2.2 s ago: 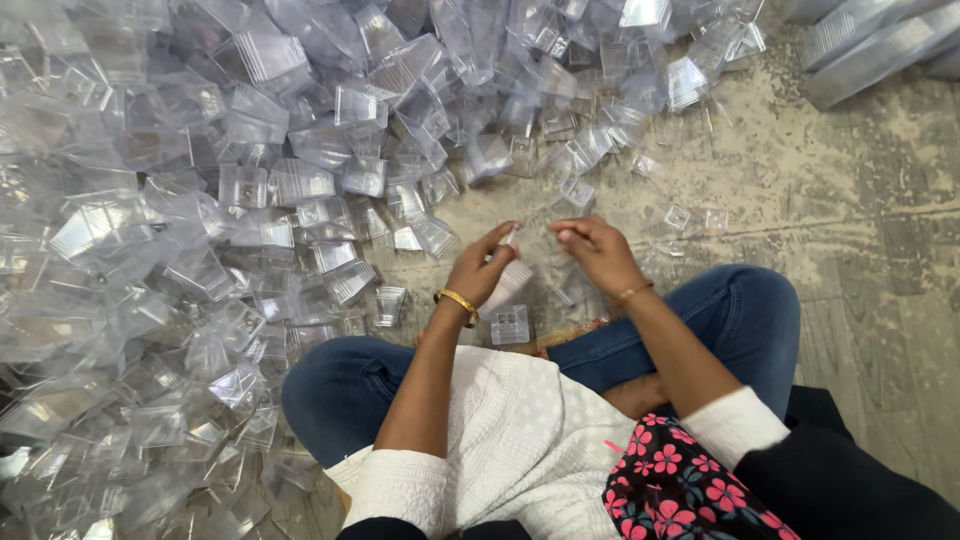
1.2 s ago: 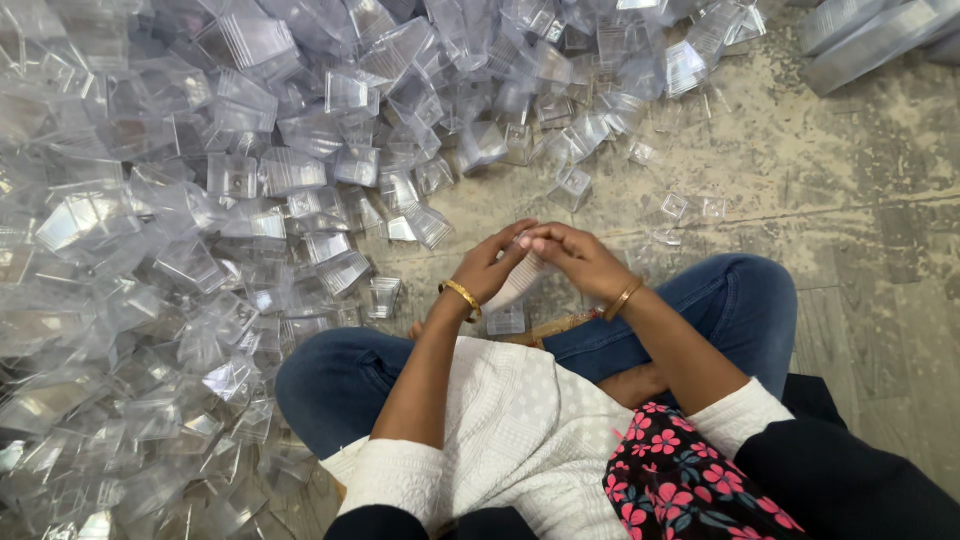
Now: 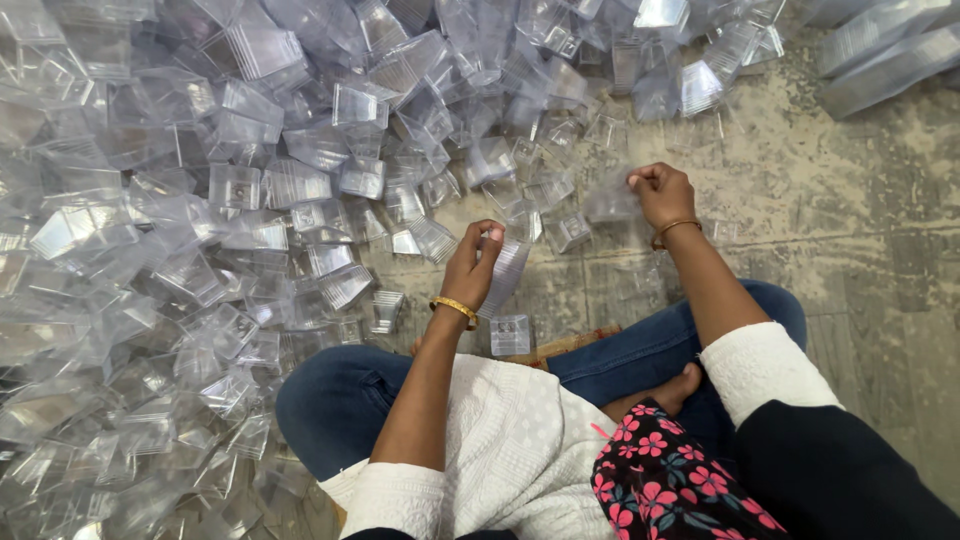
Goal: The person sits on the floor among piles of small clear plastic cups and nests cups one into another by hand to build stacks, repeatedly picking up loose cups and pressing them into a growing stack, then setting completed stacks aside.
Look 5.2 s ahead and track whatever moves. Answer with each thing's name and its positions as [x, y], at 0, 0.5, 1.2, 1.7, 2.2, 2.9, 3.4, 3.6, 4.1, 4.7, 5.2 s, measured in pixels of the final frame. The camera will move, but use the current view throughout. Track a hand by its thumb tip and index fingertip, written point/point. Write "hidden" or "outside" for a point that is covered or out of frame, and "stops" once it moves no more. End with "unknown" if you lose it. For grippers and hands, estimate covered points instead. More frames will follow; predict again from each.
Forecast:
tall stack of clear plastic cups: [506, 273] [535, 286] [512, 269] [502, 267] [505, 267] [508, 267] [497, 245] [476, 223] [475, 216] [501, 255] [846, 197]
clear plastic cup: [612, 201] [563, 245] hidden hidden hidden hidden hidden hidden hidden hidden hidden
clear plastic cup: hidden hidden hidden [581, 185] [609, 166] [600, 185] hidden hidden hidden hidden hidden
left hand: [497, 233]/[497, 229] [533, 259]/[536, 231] [516, 248]/[502, 219] [491, 232]/[483, 221] [495, 227]/[489, 218] [502, 225]/[501, 214] [454, 201]/[482, 179] [441, 198]/[441, 165] [429, 207]/[428, 174] [460, 209]/[495, 190] [449, 221]/[431, 194]
right hand: [628, 173]/[628, 171] [565, 238]/[558, 235] [543, 217]/[540, 223] [570, 178]/[584, 168] [631, 155]/[629, 152] [611, 178]/[609, 179] [550, 241]/[537, 221] [509, 286]/[507, 242] [499, 283]/[516, 233] [505, 330]/[488, 225] [927, 159]/[875, 156]

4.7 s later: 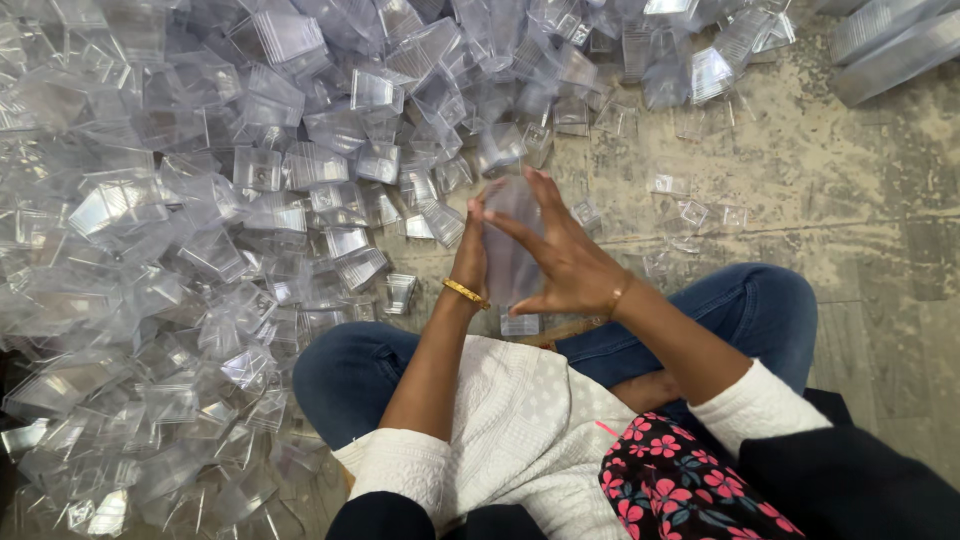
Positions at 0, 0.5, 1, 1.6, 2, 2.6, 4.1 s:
tall stack of clear plastic cups: [511, 240] [860, 185] [882, 114] stops
short stack of clear plastic cups: [315, 165] [315, 165] [311, 175] [397, 150] [449, 186] [488, 222] [539, 194]
clear plastic cup: [667, 185] [667, 185] [666, 188] [647, 222] hidden hidden hidden
left hand: [471, 198]/[506, 180] [461, 212]/[443, 186] [344, 186]/[329, 171] [389, 158]/[375, 142] [432, 198]/[423, 187] [476, 196]/[485, 182] [502, 214]/[477, 195]
right hand: [515, 317]/[499, 212] [946, 149]/[893, 148] [672, 191]/[681, 181] [659, 207]/[663, 191] [593, 225]/[581, 191] [529, 190]/[504, 199] [574, 186]/[569, 187]

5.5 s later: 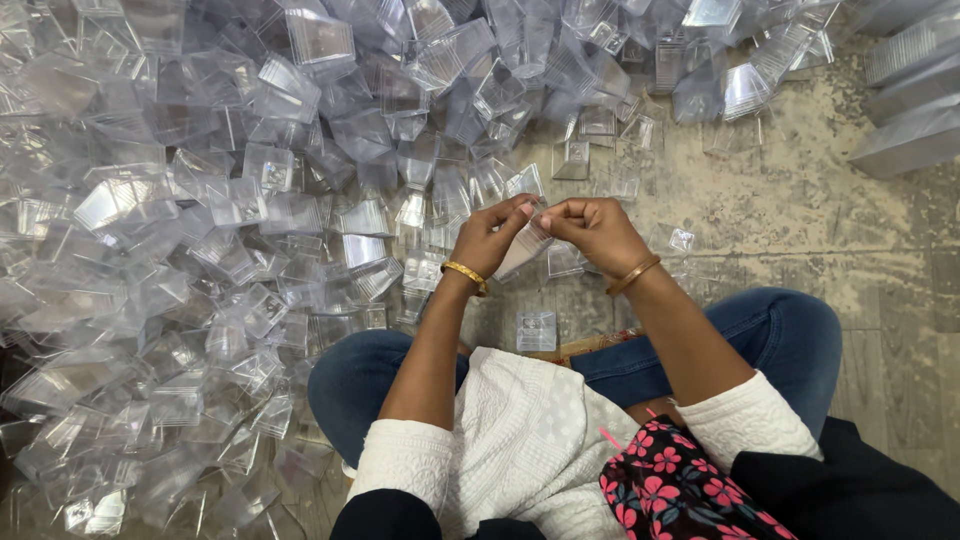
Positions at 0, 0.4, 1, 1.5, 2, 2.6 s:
short stack of clear plastic cups: [522, 247] [526, 241] [518, 238] [508, 228] [496, 223] [503, 238]
clear plastic cup: [597, 123] [597, 123] [597, 123] [570, 135] [576, 190] [608, 159]
left hand: [527, 208]/[533, 201] [511, 194]/[530, 204] [508, 193]/[518, 199] [520, 209]/[497, 196] [493, 186]/[483, 187] [510, 203]/[487, 198]
right hand: [546, 221]/[541, 224] [557, 201]/[542, 220] [569, 168]/[567, 163] [557, 166]/[563, 141] [596, 158]/[599, 156] [633, 140]/[629, 138]

